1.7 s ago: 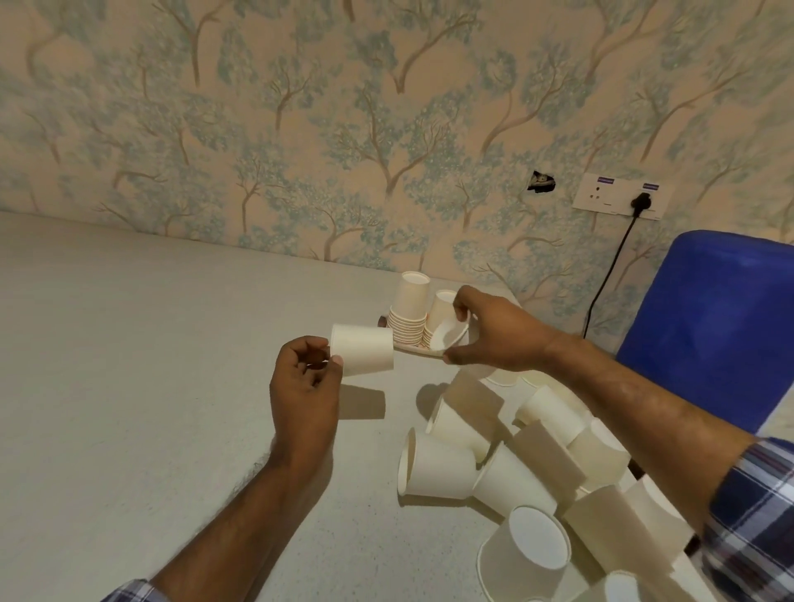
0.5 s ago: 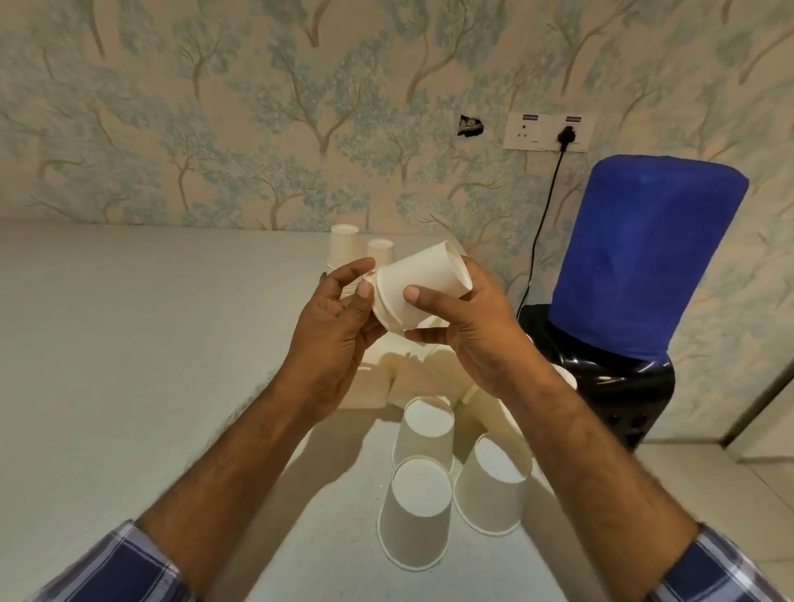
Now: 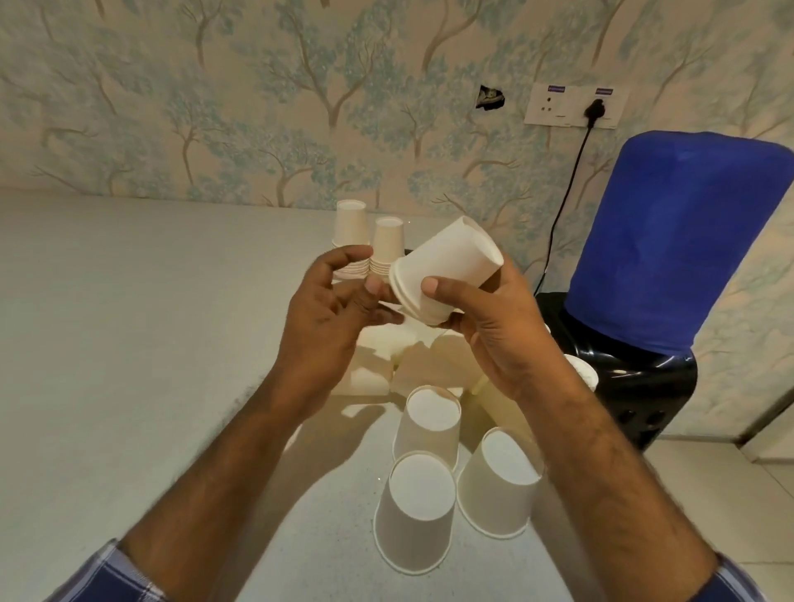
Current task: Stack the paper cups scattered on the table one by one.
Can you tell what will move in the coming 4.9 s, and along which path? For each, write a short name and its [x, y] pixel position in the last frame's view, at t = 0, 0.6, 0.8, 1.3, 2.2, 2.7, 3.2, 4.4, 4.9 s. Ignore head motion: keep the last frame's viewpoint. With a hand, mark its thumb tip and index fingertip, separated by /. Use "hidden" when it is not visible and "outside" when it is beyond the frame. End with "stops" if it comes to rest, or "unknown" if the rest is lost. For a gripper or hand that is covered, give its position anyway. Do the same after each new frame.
white paper cup: [449, 267] [458, 268] [457, 264] [413, 306] hidden hidden hidden hidden hidden
white paper cup: [363, 374] [353, 362] [337, 313] [318, 275] [442, 285] [451, 279] [432, 285] hidden hidden
white paper cup: [384, 343] [384, 343] [384, 343] [384, 343] [384, 343] [347, 301] [371, 309] [434, 282] [454, 276]
left hand: [376, 285]/[364, 257] [360, 388]/[355, 327] [350, 317]/[325, 269] [307, 268]/[290, 256] [377, 333]/[345, 309] [323, 291]/[321, 272] [403, 332]/[380, 294] [406, 322]/[395, 305] [414, 375]/[408, 340]
right hand: [430, 287]/[457, 237] [451, 281]/[470, 259] [452, 275]/[464, 261] [406, 322]/[420, 284] [420, 317]/[451, 281] [429, 304]/[457, 275] [415, 312]/[440, 275] [428, 321]/[453, 278] [440, 311]/[464, 281]

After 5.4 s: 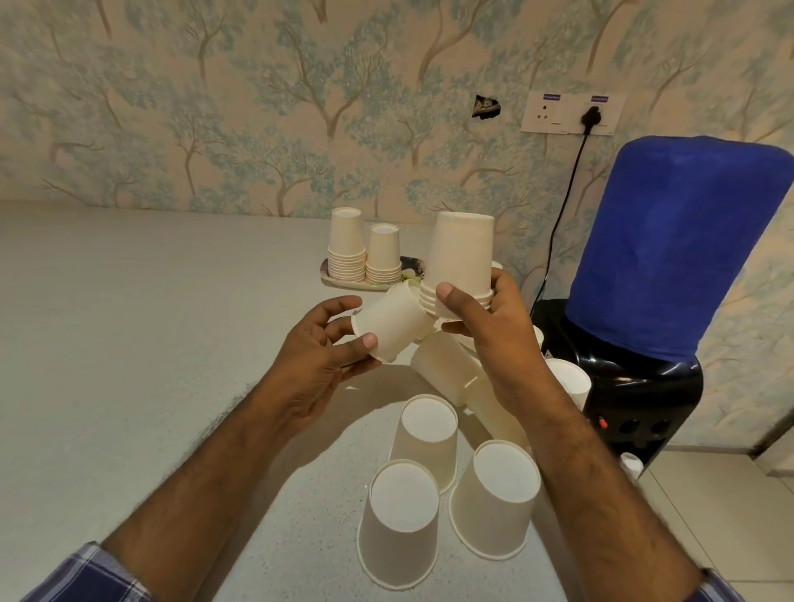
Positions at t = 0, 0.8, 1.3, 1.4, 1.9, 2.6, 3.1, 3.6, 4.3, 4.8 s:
white paper cup: [460, 254] [419, 312] [346, 300] [345, 301] [347, 310] hidden hidden hidden hidden hidden
white paper cup: [444, 365] [444, 365] [444, 365] [427, 371] [428, 322] [384, 332] [368, 325] [362, 323] [356, 404] [330, 438]
white paper cup: [494, 410] [494, 410] [494, 410] [494, 410] [494, 410] [494, 410] [494, 410] [494, 410] [482, 405] [400, 385]
left hand: [374, 342]/[361, 303] [394, 356]/[389, 294] [334, 311]/[316, 278] [336, 312]/[312, 279] [334, 332]/[304, 281] [364, 319]/[341, 286] [349, 304]/[342, 294] [318, 299]/[320, 298] [302, 349]/[294, 341] [313, 339]/[316, 333]
right hand: [442, 285]/[466, 265] [389, 357]/[408, 304] [431, 340]/[441, 311] [425, 365]/[437, 323] [425, 350]/[441, 296] [402, 344]/[420, 295] [420, 318]/[428, 283] [507, 417]/[502, 356] [468, 428]/[475, 363] [413, 361]/[412, 320]

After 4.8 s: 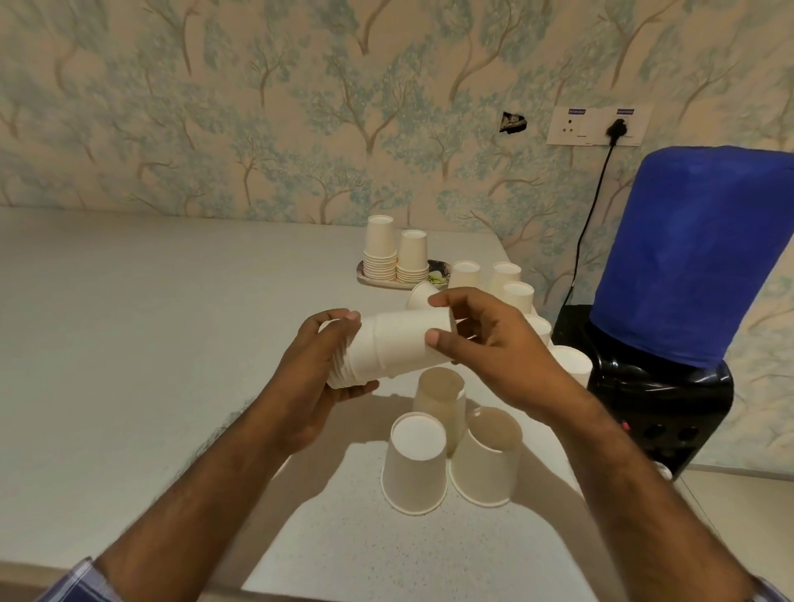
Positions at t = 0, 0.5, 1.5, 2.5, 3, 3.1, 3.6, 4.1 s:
white paper cup: [413, 340] [353, 333] [334, 315] hidden hidden hidden hidden hidden
white paper cup: [440, 398] [440, 398] [396, 279] [361, 303] [350, 306] stops
white paper cup: [414, 462] [414, 462] [414, 462] [414, 462] [414, 462] [414, 462] [403, 399] [422, 426]
left hand: [350, 314]/[352, 312] [317, 310]/[324, 312] [299, 290]/[307, 291] [317, 278]/[325, 280] [308, 285]/[311, 285] stops
right hand: [427, 331]/[427, 300] [406, 329]/[411, 296] [400, 294]/[412, 252] [378, 369]/[392, 312] [373, 420]/[364, 358] [366, 411]/[362, 345] [399, 393]/[400, 349] [365, 360]/[384, 333]

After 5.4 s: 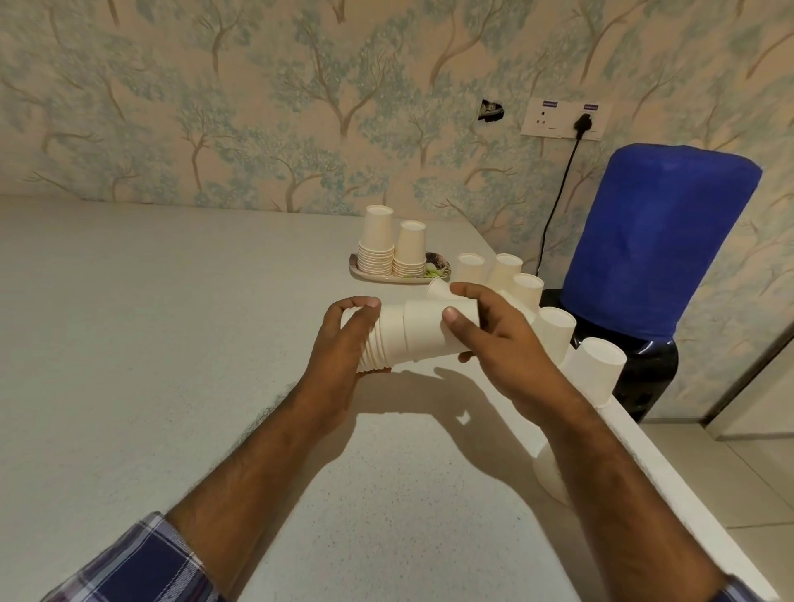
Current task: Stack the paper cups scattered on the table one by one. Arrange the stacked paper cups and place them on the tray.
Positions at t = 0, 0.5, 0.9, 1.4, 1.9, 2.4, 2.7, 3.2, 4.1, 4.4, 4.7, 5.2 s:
white paper cup: [440, 328] [396, 315] [396, 314] [402, 323] hidden hidden hidden hidden hidden hidden hidden hidden
white paper cup: [551, 473] [551, 473] [576, 470] [495, 339] [408, 309] [416, 263] [438, 232] [434, 175] [415, 214] stops
left hand: [372, 305]/[369, 302] [362, 304]/[350, 300] [356, 305]/[348, 303] [368, 316]/[354, 308] [375, 302]/[377, 302] [370, 280]/[392, 290] [368, 257]/[371, 258] [391, 316]/[363, 292] [390, 315]/[362, 293] [389, 314]/[360, 292] [389, 313]/[360, 291] [405, 319]/[390, 293]
right hand: [450, 309]/[449, 284] [497, 313]/[505, 291] [535, 457]/[502, 388] [484, 326]/[490, 302] [409, 266]/[437, 250] [388, 291]/[411, 260] [412, 253]/[428, 240] [409, 202]/[439, 180] [413, 215]/[443, 206] [441, 223]/[468, 211] [473, 235]/[498, 222] [539, 240]/[554, 230]

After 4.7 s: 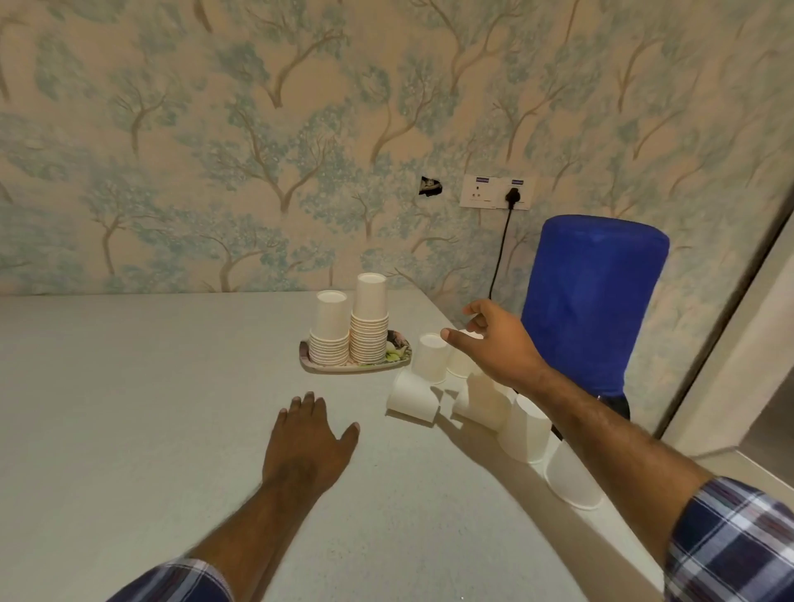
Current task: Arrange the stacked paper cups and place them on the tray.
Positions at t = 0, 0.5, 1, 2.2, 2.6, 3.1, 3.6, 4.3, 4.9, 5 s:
white paper cup: [413, 398] [413, 398] [426, 401] [366, 417] [380, 422] hidden hidden hidden hidden hidden
white paper cup: [525, 428] [525, 428] [533, 432] [467, 361] [433, 404] [397, 412] [381, 412] hidden hidden hidden
white paper cup: [576, 475] [576, 475] [576, 475] [576, 475] [576, 475] [576, 475] [471, 466] [412, 431] [371, 414] [368, 414]
white paper cup: [483, 402] [483, 402] [483, 402] [483, 402] [483, 402] [483, 402] [483, 402] [483, 402] [422, 393] [423, 391]
left hand: [353, 417]/[316, 390] [373, 426]/[354, 395] [413, 431]/[423, 369] [387, 450]/[352, 404] [404, 430]/[370, 384] [396, 423]/[362, 387] [365, 407]/[351, 390] [402, 428]/[375, 395] [357, 411]/[323, 388] [352, 409]/[320, 387]
right hand: [442, 328]/[463, 309] [512, 332]/[520, 315] [525, 396]/[517, 383] [477, 360]/[491, 328] [458, 391]/[458, 376] [461, 412]/[441, 385] [477, 477]/[458, 426] [437, 419]/[419, 383] [414, 418]/[433, 378] [418, 414]/[435, 377]

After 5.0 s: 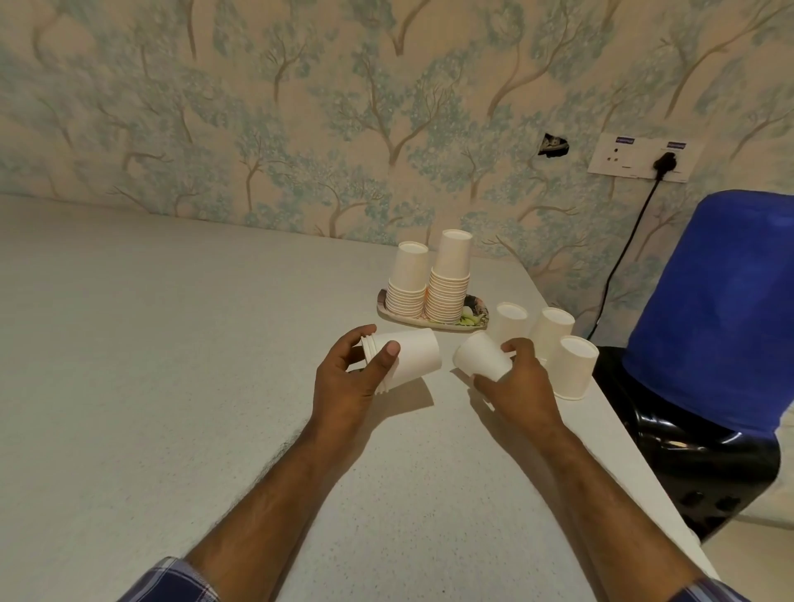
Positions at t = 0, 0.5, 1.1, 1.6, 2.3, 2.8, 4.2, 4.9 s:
white paper cup: [483, 357] [451, 352] [426, 367] [425, 369] [396, 359] hidden hidden hidden
white paper cup: [572, 366] [572, 366] [572, 366] [560, 371] [435, 343] [422, 359] [412, 239] [417, 248]
left hand: [391, 346]/[373, 323] [398, 349]/[384, 322] [408, 358]/[393, 335] [407, 359]/[394, 335] [401, 350]/[380, 324] [443, 390]/[404, 348] [431, 258]/[400, 241] [499, 281]/[487, 260]
right hand: [472, 378]/[500, 346] [464, 355]/[465, 328] [514, 313]/[508, 322] [563, 354]/[569, 345] [467, 338]/[465, 337] [450, 342]/[450, 340] [421, 360]/[447, 339] [423, 359]/[450, 337]

